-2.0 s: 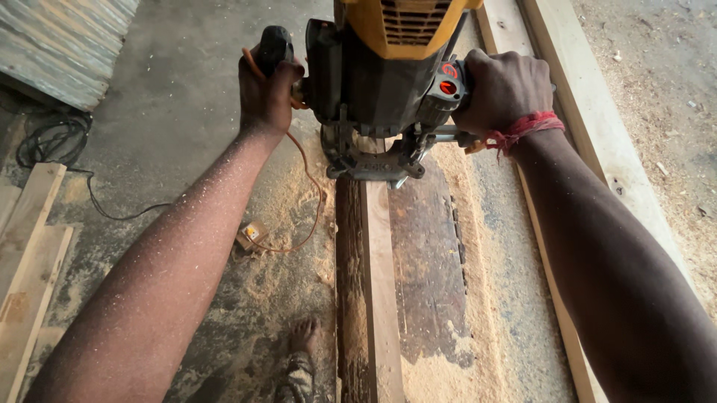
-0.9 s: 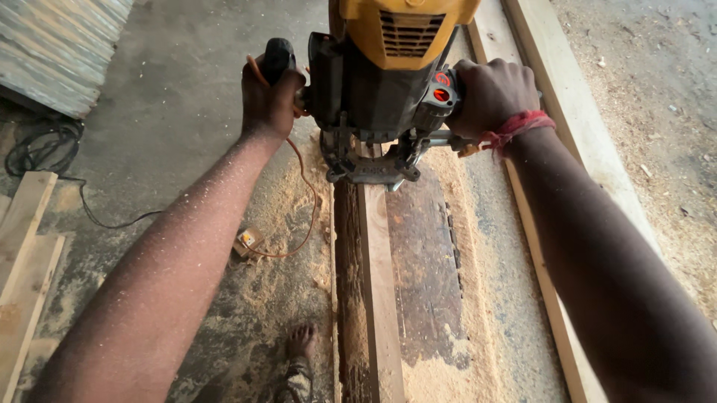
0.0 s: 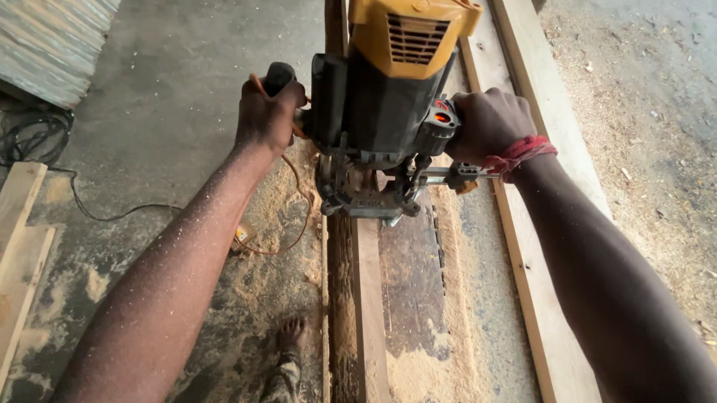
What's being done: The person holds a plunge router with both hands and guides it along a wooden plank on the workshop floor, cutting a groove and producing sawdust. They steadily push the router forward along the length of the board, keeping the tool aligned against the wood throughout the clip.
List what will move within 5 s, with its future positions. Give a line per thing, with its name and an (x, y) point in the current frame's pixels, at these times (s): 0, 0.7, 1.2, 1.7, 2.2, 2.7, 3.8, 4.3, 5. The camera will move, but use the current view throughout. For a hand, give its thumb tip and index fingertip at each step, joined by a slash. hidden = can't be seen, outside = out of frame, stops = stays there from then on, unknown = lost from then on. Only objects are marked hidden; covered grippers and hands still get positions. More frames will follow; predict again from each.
yellow and black plunge router: (383, 106) (385, 137) (383, 140) (390, 144) (396, 146) (394, 142) (376, 122) (375, 118) (374, 103)
left hand: (299, 89)/(294, 107) (297, 129)/(291, 132) (293, 130)/(291, 129) (296, 138)/(279, 126) (300, 143)/(281, 126) (301, 144)/(282, 128) (290, 119)/(286, 119) (290, 119)/(287, 117) (290, 96)/(291, 101)
right hand: (450, 134)/(459, 124) (443, 161)/(459, 135) (445, 162)/(460, 138) (436, 154)/(464, 143) (429, 156)/(461, 136) (426, 149)/(460, 135) (443, 146)/(457, 130) (441, 145)/(452, 129) (437, 128)/(447, 113)

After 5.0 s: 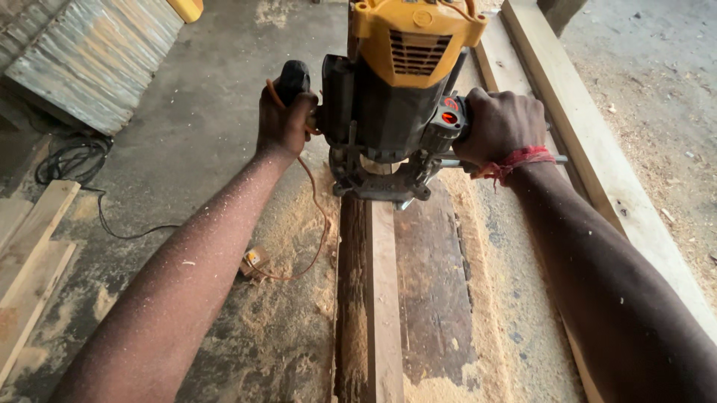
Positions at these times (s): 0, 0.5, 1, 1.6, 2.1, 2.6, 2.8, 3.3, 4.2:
yellow and black plunge router: (394, 103) (392, 97) (394, 96) (392, 87) (389, 91) (399, 89) (401, 64) (402, 34) (404, 80)
left hand: (312, 95)/(312, 103) (310, 90)/(311, 98) (312, 89)/(311, 97) (311, 80)/(312, 88) (311, 81)/(310, 85) (321, 74)/(317, 82) (321, 48)/(324, 65) (330, 19)/(323, 32) (337, 62)/(330, 64)
right hand: (459, 130)/(470, 115) (459, 128)/(467, 111) (456, 129)/(468, 111) (453, 118)/(464, 101) (453, 116)/(461, 101) (465, 122)/(467, 102) (459, 98)/(467, 91) (467, 77)/(472, 77) (464, 89)/(469, 88)

